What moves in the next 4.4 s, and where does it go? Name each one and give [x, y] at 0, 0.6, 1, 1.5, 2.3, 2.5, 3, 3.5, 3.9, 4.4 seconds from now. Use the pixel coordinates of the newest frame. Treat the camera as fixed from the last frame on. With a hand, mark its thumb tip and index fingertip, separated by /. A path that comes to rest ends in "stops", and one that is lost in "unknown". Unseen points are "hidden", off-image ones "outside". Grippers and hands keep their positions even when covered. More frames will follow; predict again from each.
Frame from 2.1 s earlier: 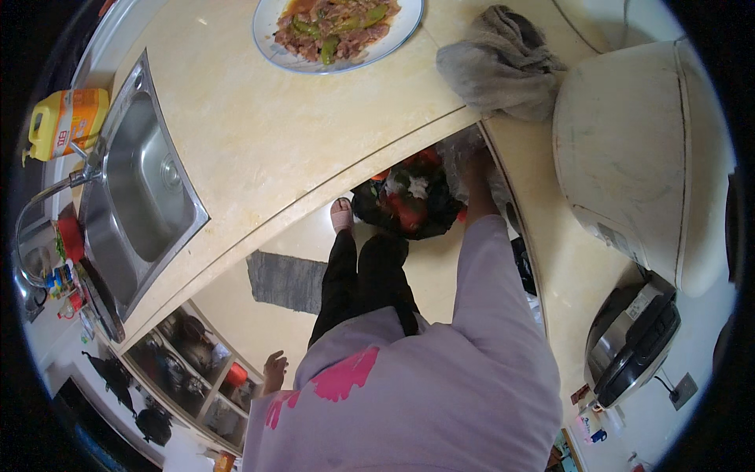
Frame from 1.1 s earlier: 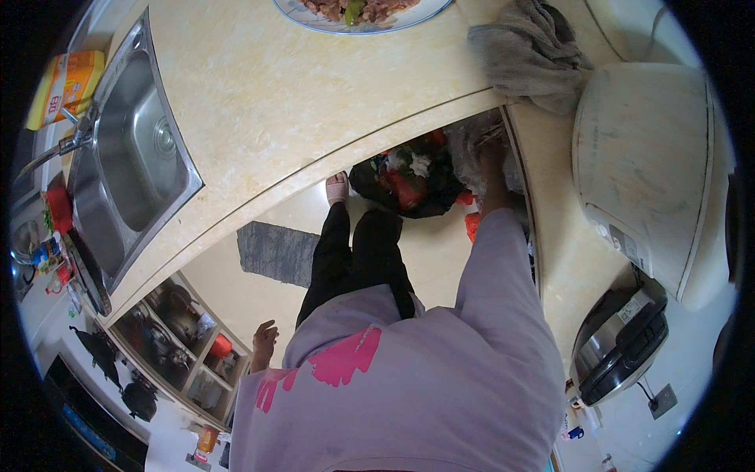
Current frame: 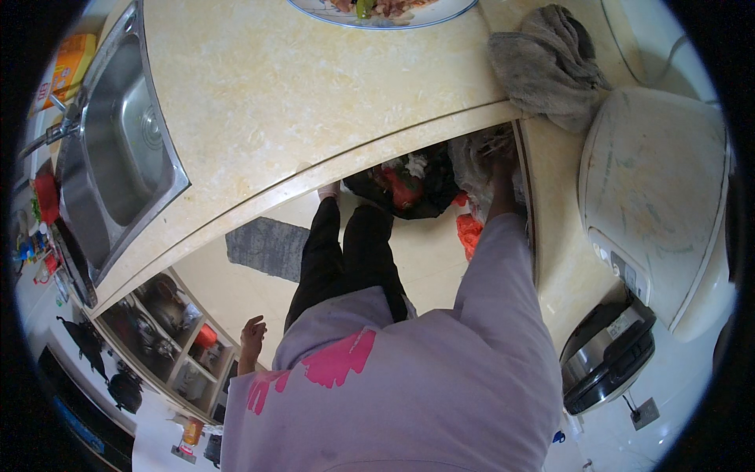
garlic clove: hidden hidden hidden hidden hidden hidden [452, 221] [399, 236] [395, 231] [373, 237]
left hand: [263, 324]/[261, 316] [268, 319]/[267, 311] [267, 300]/[267, 291] [405, 227]/[409, 217] [490, 181]/[487, 179] [492, 169]/[488, 162] [454, 218]/[449, 206] [395, 243]/[397, 240] [398, 222]/[399, 220] [358, 236]/[380, 219]
right hand: [496, 147]/[513, 140] [504, 154]/[503, 149] [502, 164]/[495, 157] [490, 194]/[483, 194] [469, 200]/[473, 194] [472, 214]/[479, 201] [437, 232]/[440, 214] [394, 256]/[396, 256] [405, 243]/[401, 254] [412, 187]/[415, 183]

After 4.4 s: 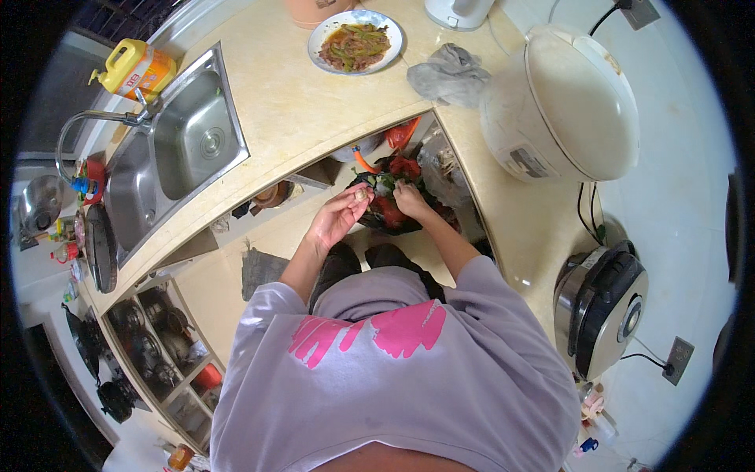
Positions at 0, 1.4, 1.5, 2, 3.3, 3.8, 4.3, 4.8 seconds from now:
garlic clove: [360, 196] [383, 200] [383, 200] [376, 201] [374, 203] [374, 207] [375, 207] [374, 201]
left hand: [350, 191]/[364, 186] [386, 208]/[381, 201] [385, 208]/[380, 201] [379, 210]/[378, 191] [377, 213]/[376, 193] [376, 213]/[377, 199] [377, 214]/[379, 199] [379, 208]/[379, 188]
right hand: [391, 190]/[395, 191] [387, 199]/[399, 181] [388, 198]/[400, 180] [387, 199]/[392, 176] [383, 205]/[391, 180] [382, 206]/[389, 183] [384, 206]/[389, 184] [394, 189]/[398, 166]

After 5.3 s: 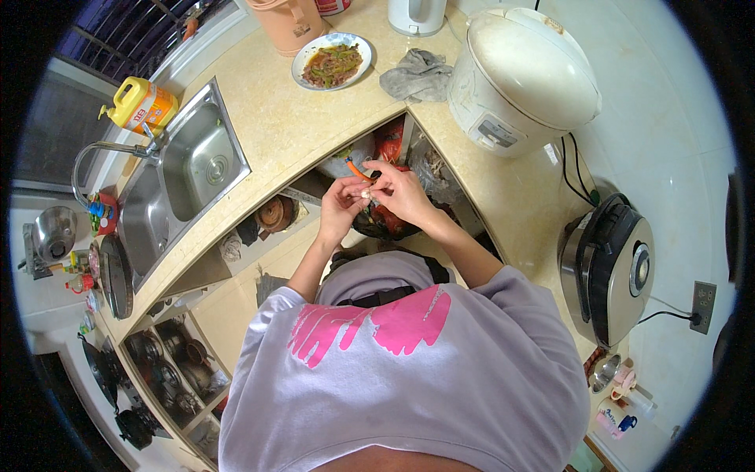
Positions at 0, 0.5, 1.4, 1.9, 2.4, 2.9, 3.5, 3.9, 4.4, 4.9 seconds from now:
right hand: [374, 193]/[370, 163] [378, 189]/[380, 158] [384, 180]/[392, 152] [376, 188]/[380, 159] [376, 190]/[370, 164] [373, 196]/[373, 171] [372, 195]/[373, 167] [374, 192]/[369, 161] [373, 193]/[370, 164] [386, 184]/[394, 164]

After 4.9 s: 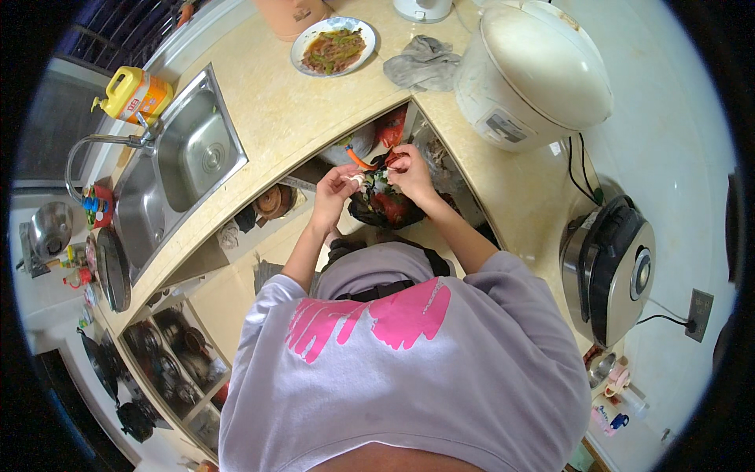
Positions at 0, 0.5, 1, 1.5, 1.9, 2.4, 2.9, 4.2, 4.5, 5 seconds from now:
garlic clove: [357, 179] [321, 210] [270, 236] [185, 251] hidden hidden hidden [152, 205] stops
left hand: [357, 183]/[354, 167] [318, 213]/[321, 203] [273, 237]/[272, 229] [190, 248]/[188, 242] [163, 240]/[162, 240] [168, 208]/[165, 207] [160, 203]/[166, 206] [151, 205]/[156, 200] [147, 206]/[153, 201] [142, 204]/[149, 198]
right hand: [388, 174]/[396, 153] [393, 174]/[388, 165] [398, 183]/[392, 177] [228, 178]/[232, 177] [219, 165]/[221, 166] [165, 185]/[167, 196] [240, 152]/[242, 156] [154, 207]/[149, 200] [154, 202]/[148, 196] [160, 205]/[152, 196]

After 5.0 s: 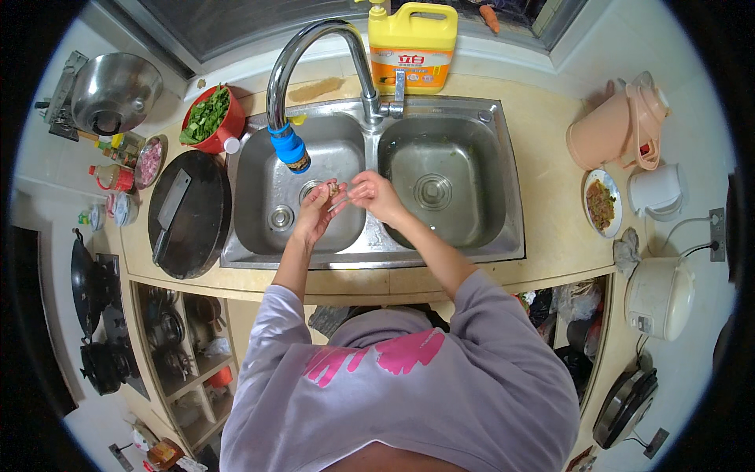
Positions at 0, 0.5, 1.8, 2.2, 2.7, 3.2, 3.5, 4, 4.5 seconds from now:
left hand: [324, 186]/[334, 182] [318, 189]/[332, 188] [319, 191]/[323, 188] [319, 196]/[326, 194] [334, 190]/[334, 185] [337, 195]/[336, 192] [344, 192]/[348, 189] [327, 185]/[331, 182] [324, 184]/[324, 180]
right hand: [353, 206]/[349, 187] [436, 196]/[432, 200] [350, 214]/[335, 206] [439, 195]/[436, 197] [353, 189]/[345, 192] [438, 200]/[428, 208] [357, 189]/[350, 190] [391, 103]/[392, 87] [333, 156]/[338, 157]

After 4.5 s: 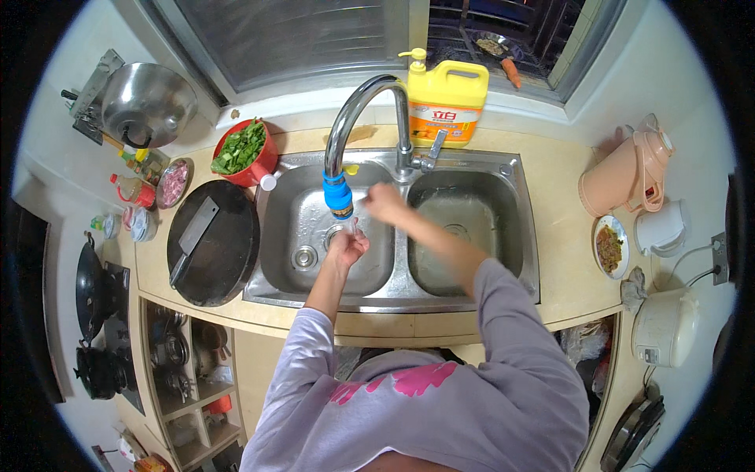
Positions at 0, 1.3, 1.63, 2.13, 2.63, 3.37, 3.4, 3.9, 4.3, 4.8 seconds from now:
garlic clove: hidden hidden [359, 258] [349, 279] [255, 308] [223, 289] [222, 287] [212, 275] stops
left hand: [352, 229]/[352, 224] [355, 245]/[358, 238] [369, 262]/[367, 251] [358, 285]/[355, 273] [261, 314]/[254, 303] [225, 293]/[221, 290] [225, 292]/[221, 288] [211, 280]/[211, 273] [215, 282]/[215, 274] [216, 287]/[213, 279]
right hand: [364, 202]/[369, 204] [431, 156]/[439, 147] [429, 167]/[427, 160] [376, 275]/[371, 263] [291, 310]/[291, 302] [222, 277]/[222, 274] [223, 275]/[222, 272] [216, 269]/[217, 269] [232, 267]/[231, 262] [209, 276]/[216, 270]

